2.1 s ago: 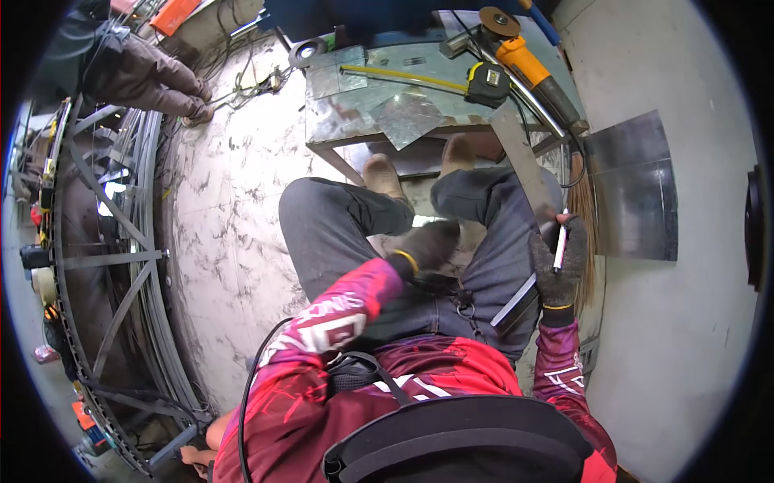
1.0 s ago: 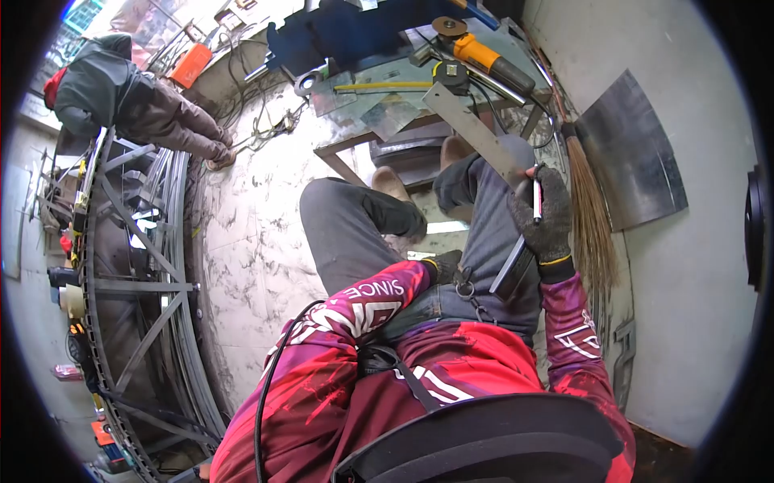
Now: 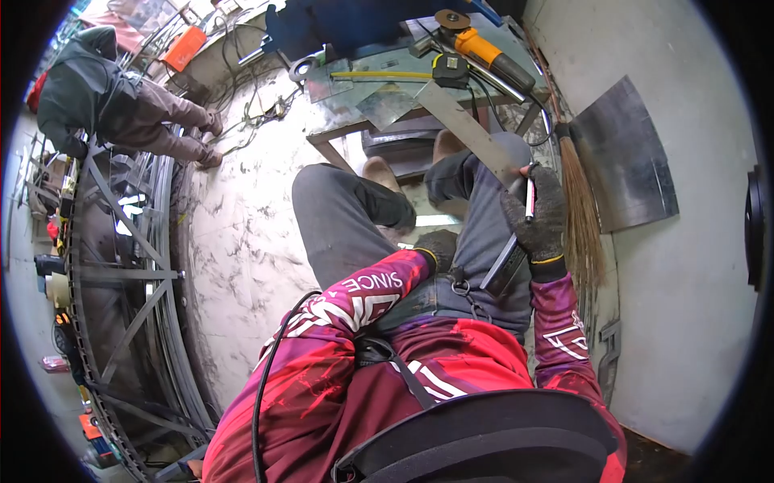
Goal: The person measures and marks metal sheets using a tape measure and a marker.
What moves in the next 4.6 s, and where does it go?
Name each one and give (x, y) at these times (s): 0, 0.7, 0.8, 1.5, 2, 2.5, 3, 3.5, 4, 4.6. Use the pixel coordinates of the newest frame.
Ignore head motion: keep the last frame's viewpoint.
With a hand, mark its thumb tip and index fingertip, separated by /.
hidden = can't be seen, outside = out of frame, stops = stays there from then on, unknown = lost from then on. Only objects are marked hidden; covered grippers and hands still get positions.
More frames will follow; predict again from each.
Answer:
white marker pen: (530, 196) (534, 195) (533, 195) (534, 193) (534, 194) (534, 193) (479, 194) (469, 239) (456, 134) (467, 131)
steel try square: (486, 147) (493, 145) (493, 146) (508, 163) (505, 162) (498, 162) (433, 194) (424, 263) (436, 261) (436, 261)
small shiny metal sheet: (386, 105) (386, 105) (384, 105) (360, 103) outside outside outside stops
left hand: (467, 263)/(462, 250) (391, 142)/(383, 123) (380, 132)/(369, 110) (352, 131)/(341, 103) (281, 1)/outside outside (370, 173)/(371, 144) (355, 275)/(342, 254) (324, 104)/(321, 69) (330, 96)/(338, 54)
right hand: (508, 198)/(525, 172) (508, 195)/(527, 172) (507, 195)/(526, 170) (511, 198)/(526, 171) (512, 196)/(528, 171) (511, 197)/(528, 172) (471, 193)/(470, 171) (451, 247)/(453, 215) (450, 133)/(442, 116) (458, 133)/(454, 118)

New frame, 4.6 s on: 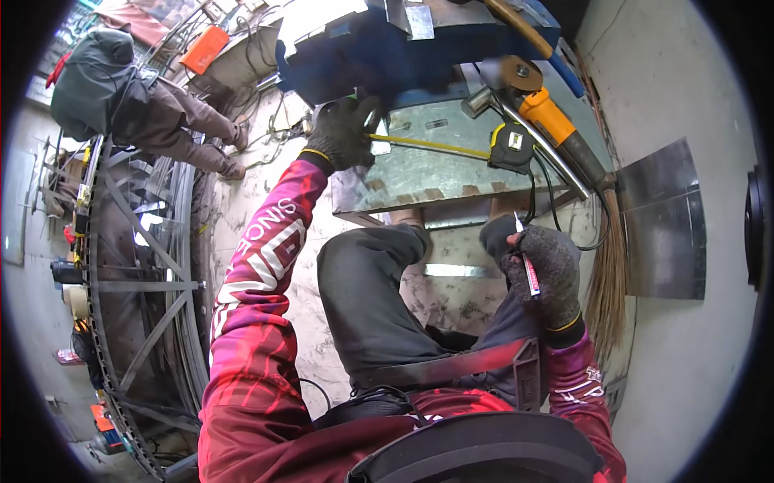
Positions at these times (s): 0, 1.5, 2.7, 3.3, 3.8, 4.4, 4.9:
white marker pen: (527, 260) (509, 141) (521, 157) (526, 158) (529, 158) (533, 157) (450, 175)
small shiny metal sheet: (376, 135) (420, 189) (430, 177) (423, 174) (422, 174) (421, 171) (415, 171)
left hand: (367, 156)/(377, 102) (401, 208)/(390, 188) (425, 205)/(427, 156) (417, 197)/(416, 167) (411, 199)/(409, 163) (414, 188)/(411, 153) (403, 179)/(397, 178)
right hand: (516, 257)/(517, 241) (492, 146)/(513, 109) (499, 157)/(525, 128) (501, 158)/(523, 135) (497, 166)/(521, 136) (507, 164)/(527, 133) (442, 169)/(439, 150)

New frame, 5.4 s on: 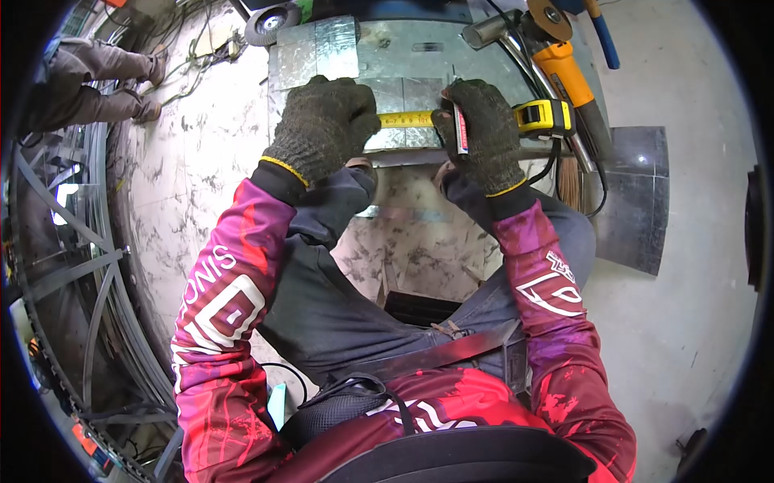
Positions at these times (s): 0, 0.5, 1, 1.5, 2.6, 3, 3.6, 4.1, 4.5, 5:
left hand: (372, 119)/(364, 116) (384, 141)/(379, 115) (386, 130)/(384, 106) (366, 124)/(359, 113) (370, 117)/(364, 108) (369, 121)/(364, 109) (372, 121)/(371, 108) stops

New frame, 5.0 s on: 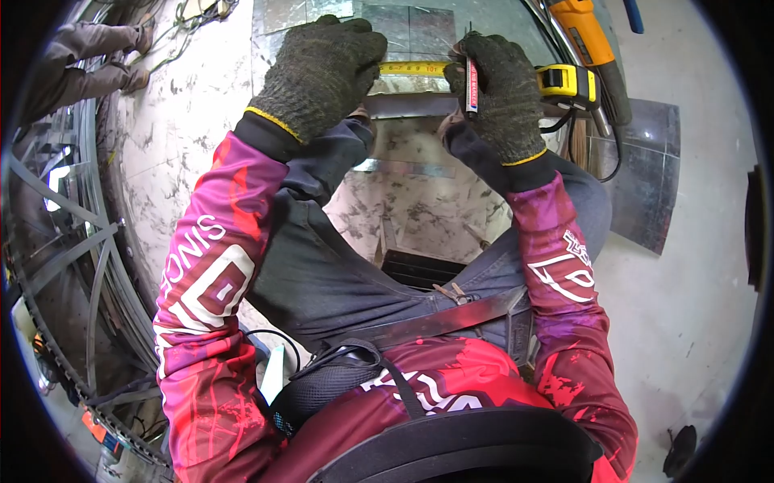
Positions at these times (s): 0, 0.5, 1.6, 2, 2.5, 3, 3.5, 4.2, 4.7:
white marker pen: (472, 81) (474, 88) (483, 88) (487, 87) (483, 87) (481, 87) (475, 90) (456, 105) (456, 105)
right hand: (450, 68)/(459, 43) (448, 73)/(456, 49) (433, 87)/(450, 69) (432, 84)/(452, 71) (433, 80)/(450, 70) (430, 83)/(448, 71) (426, 88)/(444, 70) (412, 106)/(426, 83) (412, 106)/(424, 81)

